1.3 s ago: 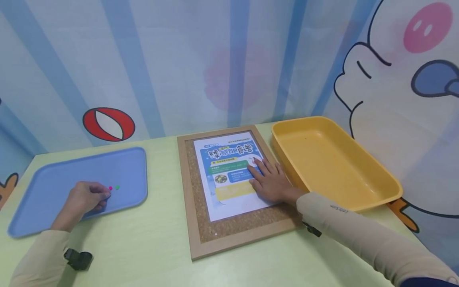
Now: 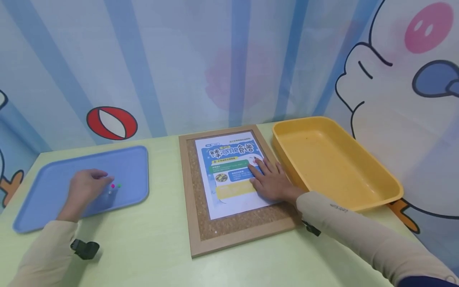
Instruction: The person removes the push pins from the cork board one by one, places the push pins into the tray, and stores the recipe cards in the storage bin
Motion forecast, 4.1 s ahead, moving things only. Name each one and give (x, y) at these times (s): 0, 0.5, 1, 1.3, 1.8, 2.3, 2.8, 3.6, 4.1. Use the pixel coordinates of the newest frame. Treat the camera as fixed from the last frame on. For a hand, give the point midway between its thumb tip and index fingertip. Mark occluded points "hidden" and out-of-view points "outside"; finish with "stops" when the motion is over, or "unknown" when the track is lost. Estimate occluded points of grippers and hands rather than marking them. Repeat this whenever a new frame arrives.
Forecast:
left hand: (119, 175) (156, 163) (198, 159) (201, 151) (201, 150) (202, 152) (204, 148) (205, 160) (204, 160)

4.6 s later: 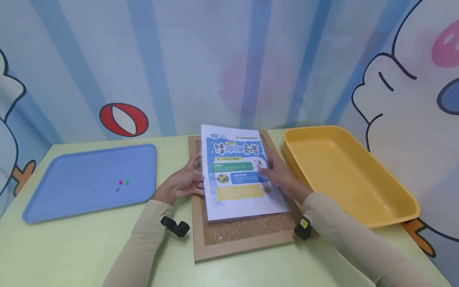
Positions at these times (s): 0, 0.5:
right hand: (259, 155) (261, 164)

